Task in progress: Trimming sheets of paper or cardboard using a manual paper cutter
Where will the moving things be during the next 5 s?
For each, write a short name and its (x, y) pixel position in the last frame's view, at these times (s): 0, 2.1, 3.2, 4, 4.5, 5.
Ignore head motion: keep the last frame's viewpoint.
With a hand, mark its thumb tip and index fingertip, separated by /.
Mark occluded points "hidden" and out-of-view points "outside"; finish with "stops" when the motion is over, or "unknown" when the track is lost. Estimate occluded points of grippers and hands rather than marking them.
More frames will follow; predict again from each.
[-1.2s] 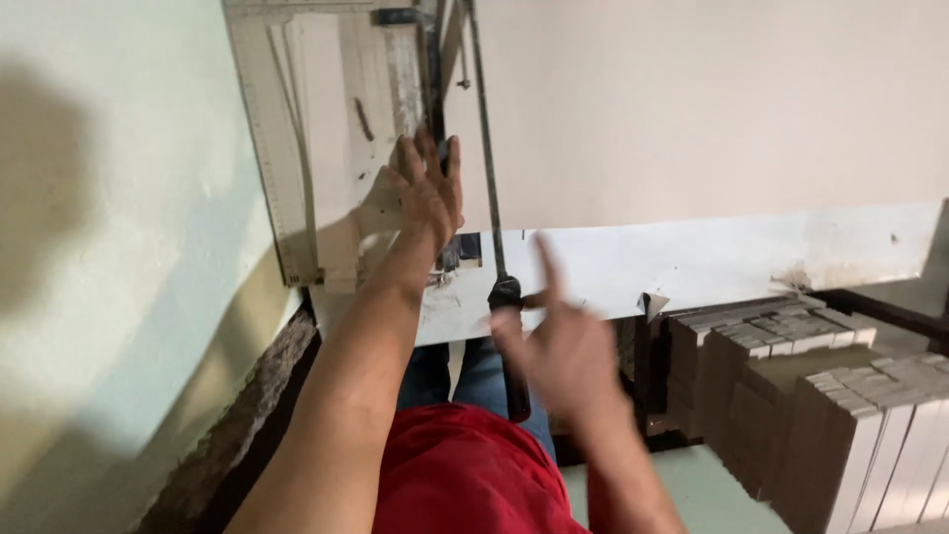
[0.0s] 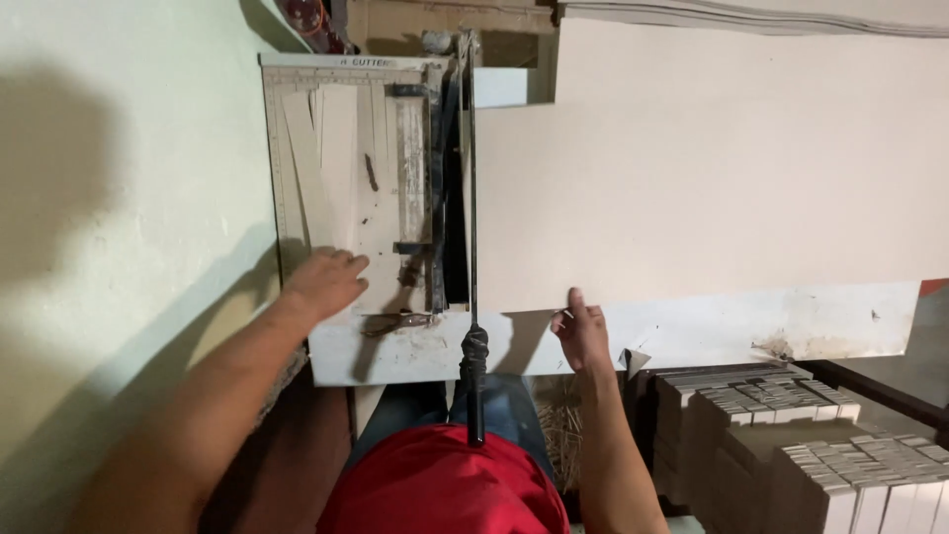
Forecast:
large beige cardboard sheet: (712, 200) (685, 211) (686, 204) (667, 195) (667, 195) (658, 209)
narrow cardboard strip: hidden (459, 203) (333, 168) (329, 191) (329, 191) hidden
narrow cardboard strip: hidden hidden hidden hidden (459, 189) (362, 193)
left hand: (352, 287)/(349, 290) (440, 247)/(445, 253) (353, 214)/(320, 162) (440, 255)/(445, 197) (452, 224)/(437, 193) (404, 290)/(396, 294)
right hand: (573, 290)/(571, 302) (476, 366)/(509, 322) (547, 292)/(545, 302) (437, 368)/(480, 320) (464, 352)/(489, 314) (468, 225)/(460, 235)

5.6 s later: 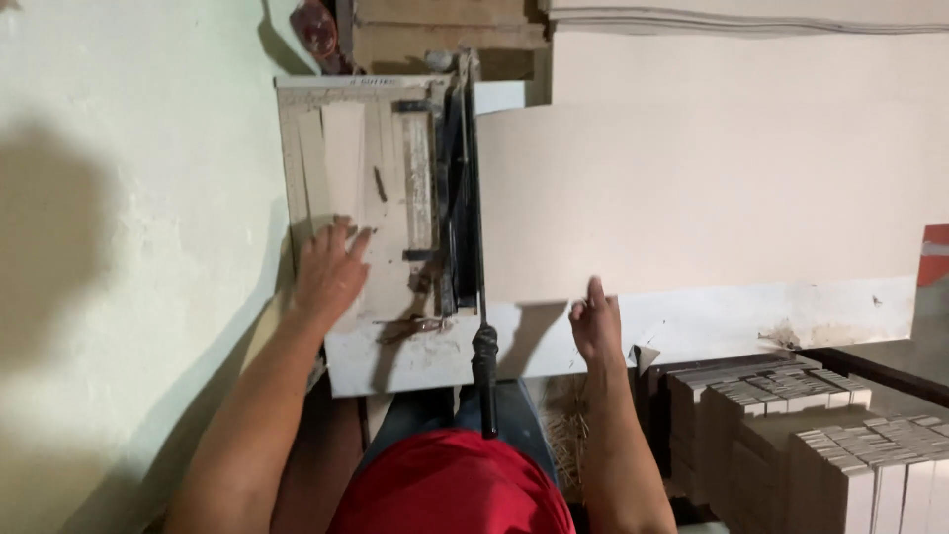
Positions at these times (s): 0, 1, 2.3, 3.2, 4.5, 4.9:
large beige cardboard sheet: (700, 196) (657, 190) (671, 197) (654, 196) (676, 211) (649, 194)
left hand: (366, 266)/(366, 234) (453, 271)/(450, 209) (356, 234)/(298, 192) (453, 269)/(454, 203) (368, 273)/(363, 278) (463, 273)/(457, 207)
right hand: (594, 284)/(592, 291) (449, 357)/(491, 314) (592, 286)/(586, 299) (525, 288)/(521, 311) (569, 289)/(564, 305) (530, 278)/(518, 299)

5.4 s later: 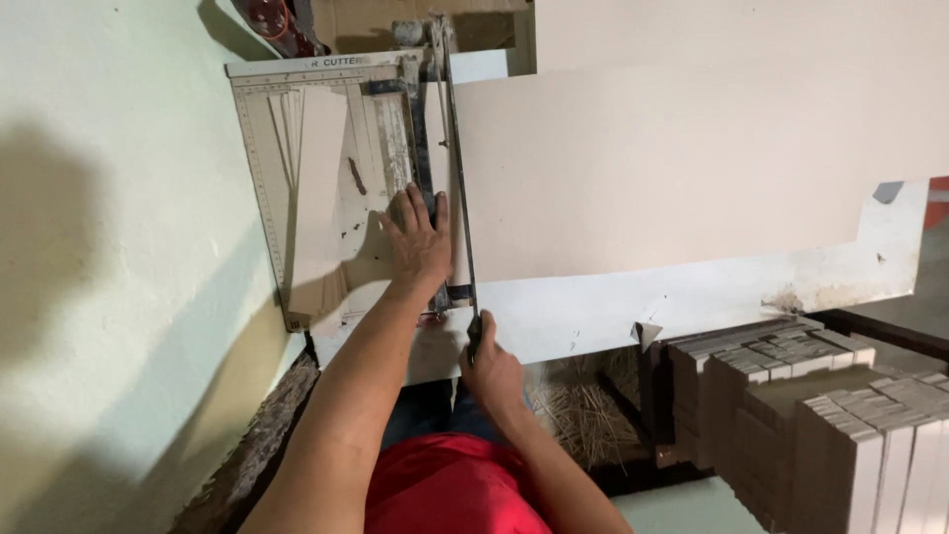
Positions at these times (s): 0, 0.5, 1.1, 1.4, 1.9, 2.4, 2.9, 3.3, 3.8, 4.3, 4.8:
paper cutter blade arm with black handle: (466, 223) (465, 222) (469, 244) (469, 244) (469, 244) (469, 244) (462, 216) (469, 247) (469, 247) (469, 247) (463, 226)
large beige cardboard sheet: (660, 168) (660, 168) (673, 170) (648, 189) (634, 177) (645, 176) (645, 176) (645, 176) (641, 194) (623, 182) (628, 172)
narrow cardboard strip: hidden (446, 176) (361, 193) (331, 189) (317, 192) (317, 192) (317, 192) (317, 192) hidden hidden hidden
narrow cardboard strip: hidden hidden hidden hidden hidden hidden (442, 170) (442, 187) (318, 196) stops
left hand: (447, 270)/(439, 195) (447, 268)/(438, 194) (382, 302)/(380, 312) (363, 217)/(316, 168) (432, 201)/(412, 146) (444, 264)/(437, 198) (445, 263)/(439, 190) (454, 272)/(458, 253) (359, 268)/(354, 274) (436, 253)/(438, 202) (443, 261)/(438, 187)
right hand: (465, 353)/(486, 314) (469, 345)/(487, 305) (572, 262)/(579, 275) (549, 291)/(555, 304) (528, 274)/(515, 287) (524, 276)/(516, 294) (471, 349)/(485, 303) (517, 313)/(505, 317) (554, 287)/(557, 301) (533, 274)/(522, 288) (440, 362)/(484, 310)

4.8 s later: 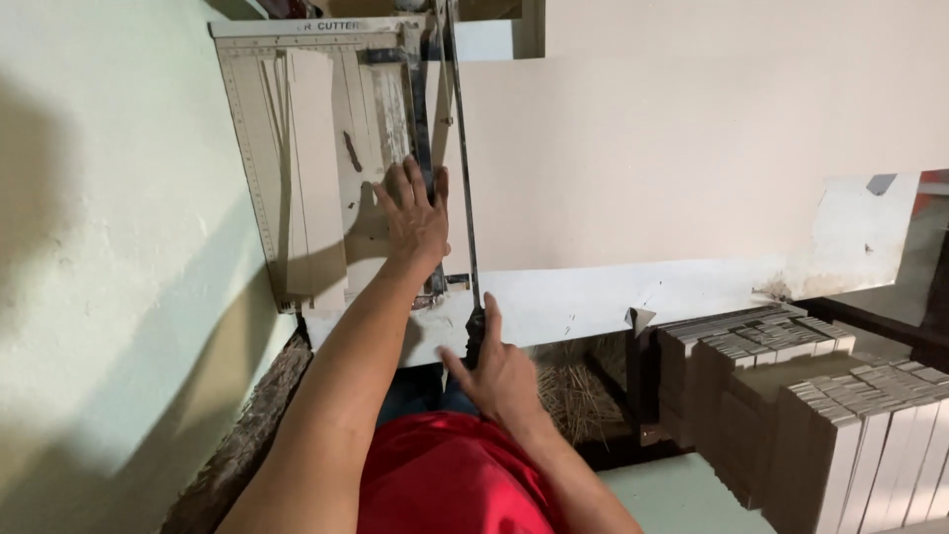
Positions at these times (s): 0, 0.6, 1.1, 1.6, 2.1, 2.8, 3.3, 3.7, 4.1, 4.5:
paper cutter blade arm with black handle: (469, 215) (476, 229) (479, 233) (479, 233) (476, 218) (479, 232) (479, 232) (479, 232) (470, 210) (470, 197)
large beige cardboard sheet: (630, 160) (630, 160) (649, 186) (624, 152) (633, 151) (633, 151) (619, 160) (630, 157) stops
narrow cardboard strip: hidden (451, 167) (322, 173) (323, 174) (323, 174) (323, 174) hidden hidden hidden hidden
narrow cardboard strip: hidden hidden hidden hidden hidden (430, 178) (324, 174) stops
left hand: (446, 249)/(442, 173) (440, 270)/(468, 238) (344, 265)/(355, 265) (456, 238)/(450, 174) (441, 245)/(443, 171) (446, 282)/(443, 287) (369, 264)/(381, 248) (453, 241)/(442, 174) stops
right hand: (443, 354)/(487, 301) (503, 345)/(514, 293) (584, 270)/(575, 281) (543, 250)/(530, 268) (456, 348)/(494, 295) (573, 253)/(587, 262) (551, 257)/(547, 264) (521, 269)/(520, 279) (471, 332)/(491, 298) (471, 328)/(487, 295)

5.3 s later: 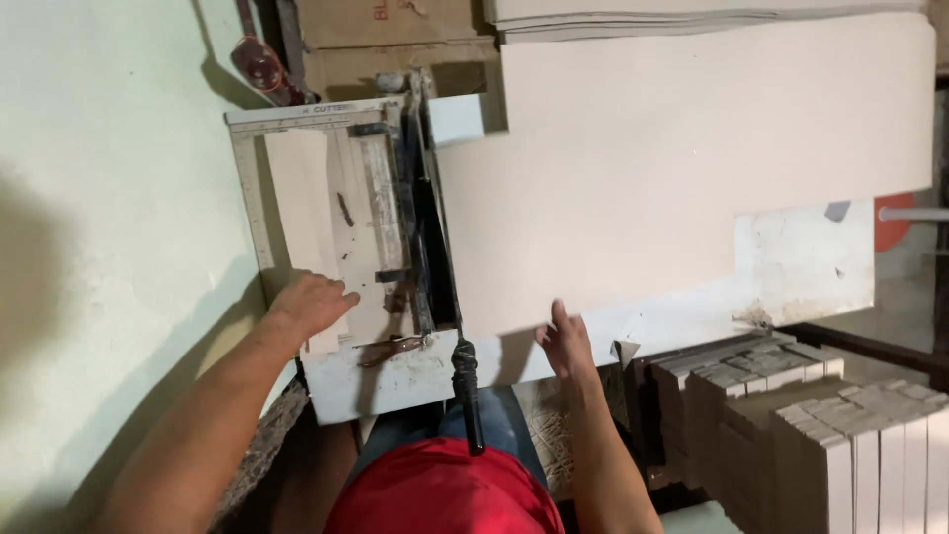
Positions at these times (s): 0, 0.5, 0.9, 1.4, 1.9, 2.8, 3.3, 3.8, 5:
paper cutter blade arm with black handle: (449, 274) (449, 274) (449, 261) (449, 265) (449, 276) (451, 266) (449, 247) (454, 277) (453, 274)
large beige cardboard sheet: (590, 223) (563, 210) (567, 211) (567, 211) (579, 212) (559, 206) (559, 206) (559, 206) (730, 249)
narrow cardboard strip: hidden hidden hidden (432, 216) (345, 227) (315, 232) (315, 232) (315, 232) hidden
narrow cardboard strip: hidden hidden hidden hidden hidden hidden hidden (433, 226) (311, 205)
left hand: (333, 307)/(338, 313) (429, 286)/(428, 235) (432, 286)/(422, 223) (432, 280)/(439, 229) (386, 318)/(379, 332) (432, 289)/(414, 232) (431, 287)/(422, 221) (444, 310)/(445, 293) (330, 215)/(273, 175)
right hand: (553, 301)/(553, 313) (513, 295)/(510, 308) (448, 365)/(471, 323) (446, 377)/(472, 331) (564, 291)/(567, 304) (457, 354)/(482, 316) (455, 376)/(467, 333) (460, 369)/(472, 337) (932, 287)/(930, 316)

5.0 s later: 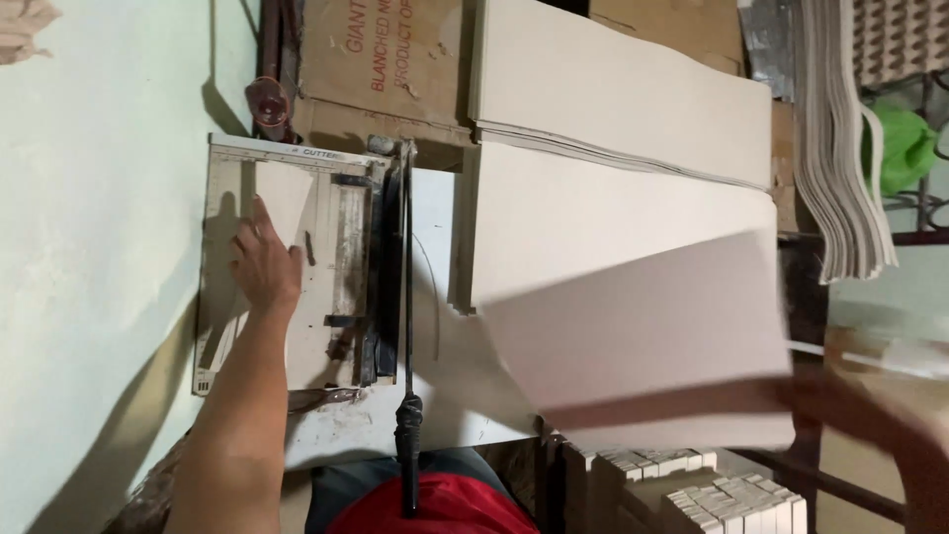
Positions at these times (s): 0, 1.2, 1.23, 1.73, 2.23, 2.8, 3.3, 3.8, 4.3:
paper cutter blade arm with black handle: (409, 326) (409, 326) (409, 326) (409, 326) (409, 326) (409, 326) (405, 305) (408, 332) (408, 332)
large beige cardboard sheet: (645, 341) (592, 237) (592, 237) (606, 236) (530, 303) (500, 278) (507, 277) (507, 277) (495, 292)
narrow cardboard strip: (279, 237) (272, 264) (272, 264) (272, 264) (272, 264) (272, 264) (272, 264) (272, 264) hidden
narrow cardboard strip: hidden hidden hidden hidden hidden hidden hidden (389, 278) (279, 256)
left hand: (300, 251)/(255, 203) (496, 299)/(477, 266) (496, 298)/(471, 268) (522, 284)/(509, 291) (344, 314)/(336, 303) (388, 330)/(391, 270) (378, 336)/(387, 267) (386, 352)/(378, 354) (307, 335)/(326, 322)
right hand: (780, 390)/(778, 413) (539, 318)/(571, 305) (540, 319)/(572, 305) (569, 316)/(586, 322) (494, 381)/(501, 393) (447, 351)/(439, 367) (387, 425)/(410, 388) (436, 393)/(438, 381) (464, 366)/(458, 382)

